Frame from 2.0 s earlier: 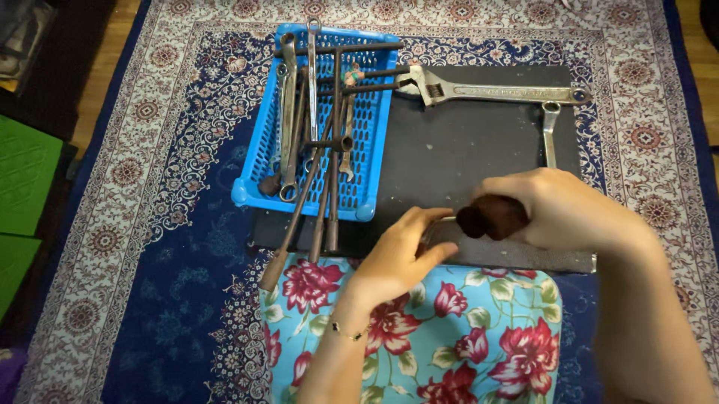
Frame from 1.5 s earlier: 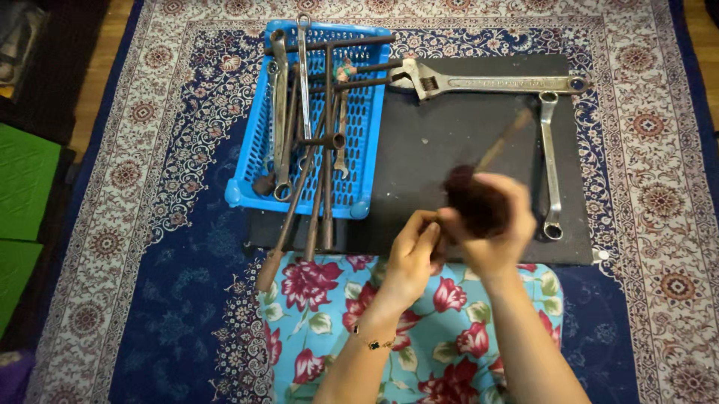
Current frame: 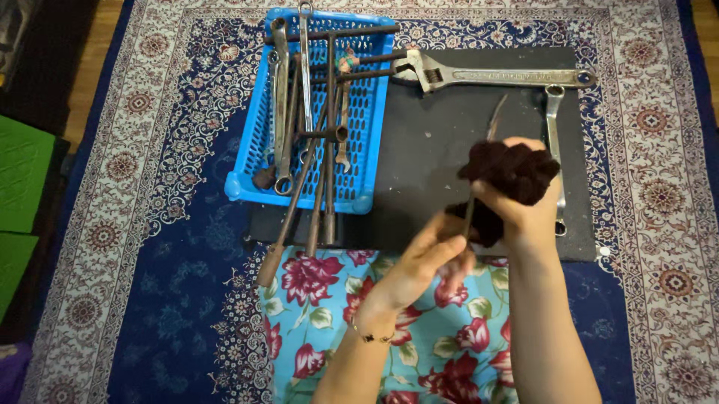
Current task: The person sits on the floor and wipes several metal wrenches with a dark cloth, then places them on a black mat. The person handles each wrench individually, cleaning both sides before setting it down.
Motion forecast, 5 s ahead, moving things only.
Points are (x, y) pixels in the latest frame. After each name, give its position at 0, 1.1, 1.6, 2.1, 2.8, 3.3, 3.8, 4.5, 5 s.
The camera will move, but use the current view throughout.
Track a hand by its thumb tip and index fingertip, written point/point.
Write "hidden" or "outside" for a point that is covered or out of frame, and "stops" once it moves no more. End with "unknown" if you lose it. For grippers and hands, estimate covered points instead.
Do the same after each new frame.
dark maroon cloth: (506, 180) (497, 164) (470, 193) (527, 209) (452, 283) (549, 184) (521, 157) (540, 156) (553, 161)
rusty ring wrench: (477, 185) (464, 189) (460, 172) (460, 211) (425, 187) (470, 209) (472, 207) (473, 201) (476, 193)
left hand: (455, 241)/(465, 236) (418, 232)/(445, 241) (420, 224)/(436, 227) (377, 182)/(416, 199) (432, 199)/(431, 167) (457, 224)/(474, 231) (455, 229)/(467, 231) (460, 235)/(461, 260) (465, 227)/(466, 255)
right hand: (476, 191)/(501, 151) (476, 160)/(498, 147) (447, 196)/(462, 172) (509, 211)/(516, 185) (432, 282)/(453, 259) (527, 173)/(557, 154) (495, 155)/(515, 126) (512, 148)/(540, 124) (538, 144)/(566, 135)

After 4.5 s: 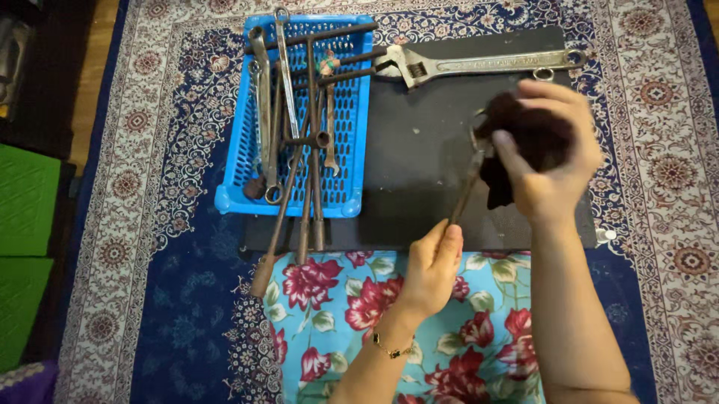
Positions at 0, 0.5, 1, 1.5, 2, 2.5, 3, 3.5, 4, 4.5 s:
dark maroon cloth: (528, 140) (544, 145) (522, 144) (509, 128) (483, 167) (473, 167) (469, 221) (470, 170) (504, 107) (483, 147)
rusty ring wrench: (465, 191) (468, 182) (464, 189) (464, 190) (446, 185) (447, 183) (432, 167) (442, 184) (449, 186) (449, 178)
left hand: (454, 227)/(457, 253) (458, 219)/(461, 247) (456, 223)/(456, 249) (455, 226)/(457, 251) (429, 213)/(436, 257) (440, 220)/(455, 250) (409, 203)/(434, 243) (416, 218)/(444, 252) (432, 222)/(447, 256) (432, 225)/(447, 246)
right hand: (498, 134)/(525, 106) (527, 127)/(555, 115) (497, 141)/(520, 120) (486, 119)/(510, 99) (508, 158)/(467, 128) (450, 160)/(476, 132) (457, 247)/(453, 212) (459, 163)/(462, 141) (475, 100)/(497, 73) (458, 155)/(466, 138)

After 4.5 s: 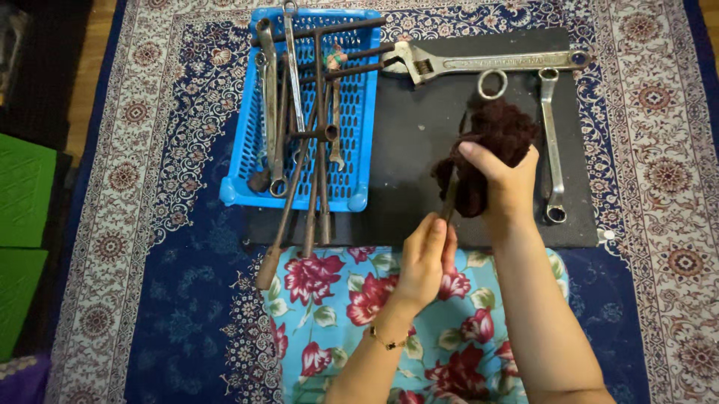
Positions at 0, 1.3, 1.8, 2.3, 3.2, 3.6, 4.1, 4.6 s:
dark maroon cloth: (491, 144) (443, 251) (471, 268) (500, 252) (501, 214) (432, 285) (441, 306) (441, 306)
rusty ring wrench: (456, 174) (413, 181) (450, 180) (499, 177) (465, 173) (440, 171) (464, 176) (520, 141)
left hand: (439, 220)/(452, 241) (401, 151)/(425, 173) (434, 167)/(463, 169) (493, 209)/(491, 185) (471, 206)/(467, 181) (451, 197)/(448, 171) (475, 204)/(469, 180) (472, 203)/(464, 175)
right hand: (466, 151)/(474, 135) (429, 260)/(444, 230) (453, 266)/(466, 247) (489, 247)/(510, 229) (484, 213)/(512, 188) (431, 293)/(435, 268) (475, 254)/(495, 224) (506, 174)/(525, 148)

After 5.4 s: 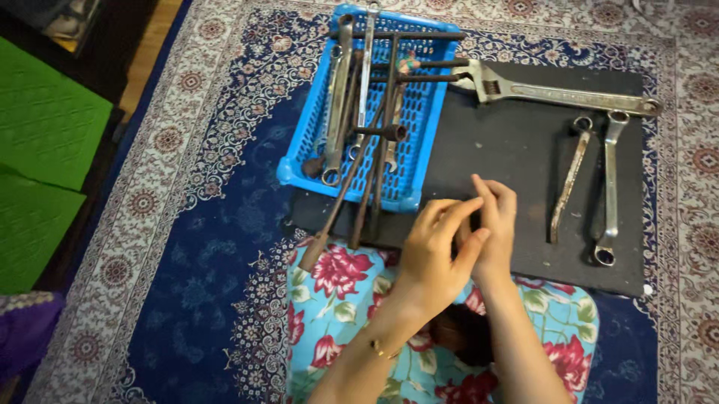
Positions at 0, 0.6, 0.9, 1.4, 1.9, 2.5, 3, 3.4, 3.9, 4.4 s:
dark maroon cloth: (463, 333) (463, 333) (463, 333) (463, 333) (462, 327) (584, 172) (573, 119) (558, 114) (592, 117) (538, 148)
long silver offset ring wrench: (337, 98) (334, 94) (336, 95) (321, 74) (449, 123) (498, 197) (530, 188) (521, 190) (547, 203) (532, 191)
left hand: (485, 230)/(476, 197) (338, 106)/(321, 100) (343, 98)/(326, 104) (319, 75)/(312, 81) (434, 157)/(435, 149) (487, 243)/(482, 236) (510, 244)/(503, 229) (506, 245)/(500, 230) (507, 232)/(525, 236) (514, 227)/(519, 246)
right hand: (462, 210)/(474, 180) (442, 202)/(450, 184) (440, 202)/(447, 185) (442, 231)/(450, 209) (453, 348)/(444, 310) (575, 133)/(625, 113) (587, 93)/(629, 60) (568, 92)/(575, 89) (617, 93)/(617, 58) (559, 110)/(542, 102)

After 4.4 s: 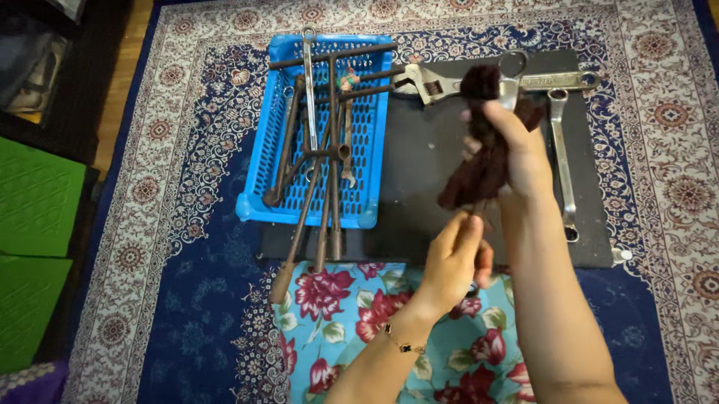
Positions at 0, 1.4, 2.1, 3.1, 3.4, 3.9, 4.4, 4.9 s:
dark maroon cloth: (488, 140) (491, 76) (522, 82) (551, 91) (463, 203) (467, 196) (466, 179) (522, 129)
long silver offset ring wrench: (485, 185) (471, 186) (462, 181) (499, 201) (452, 176) (453, 172) (456, 178) (478, 185)
left hand: (476, 223)/(487, 240) (451, 242)/(477, 261) (446, 239)/(466, 257) (477, 255)/(493, 275) (442, 231)/(462, 246) (445, 232)/(468, 246) (447, 238)/(464, 255) (463, 248)/(478, 266)
right hand: (493, 103)/(480, 96) (471, 86)/(484, 63) (510, 50)/(523, 33) (539, 75)/(571, 53) (457, 190)/(454, 180) (466, 180)/(458, 177) (457, 159)/(469, 130) (511, 112)/(537, 84)

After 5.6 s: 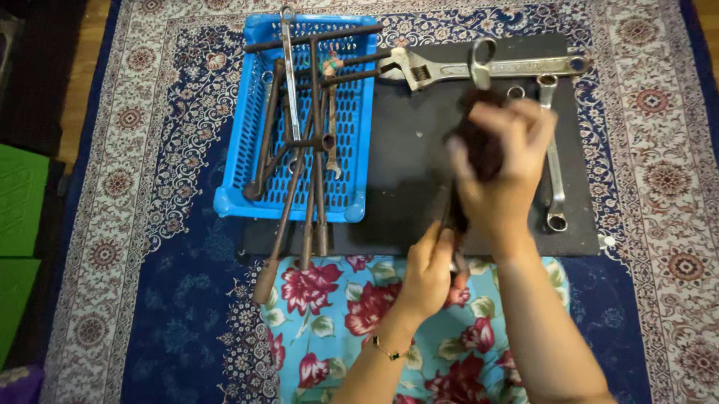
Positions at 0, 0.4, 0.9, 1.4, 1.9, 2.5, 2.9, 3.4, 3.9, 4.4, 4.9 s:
dark maroon cloth: (481, 146) (467, 202) (485, 210) (538, 205) (555, 206) (552, 205) (545, 216) (530, 228) (461, 337) (499, 189) (463, 286)
long silver offset ring wrench: (460, 174) (444, 151) (441, 163) (423, 194) (430, 200) (435, 200) (432, 199) (418, 201) (430, 201) (433, 208) (433, 185)
left hand: (448, 231)/(463, 240) (440, 216)/(463, 241) (452, 150)/(460, 155) (399, 199)/(402, 183) (414, 204)/(421, 192) (422, 200)/(428, 187) (421, 200)/(425, 186) (412, 199)/(414, 189) (399, 186)/(437, 190) (424, 184)/(451, 164) (424, 160)/(452, 145)
right hand: (455, 143)/(480, 120) (446, 206)/(448, 175) (472, 211)/(467, 183) (537, 180)/(549, 162) (583, 173)/(580, 160) (603, 186)/(604, 164) (583, 193)/(569, 175) (534, 207)/(537, 191) (444, 322)/(441, 303) (491, 186)/(505, 158) (461, 307)/(436, 278)

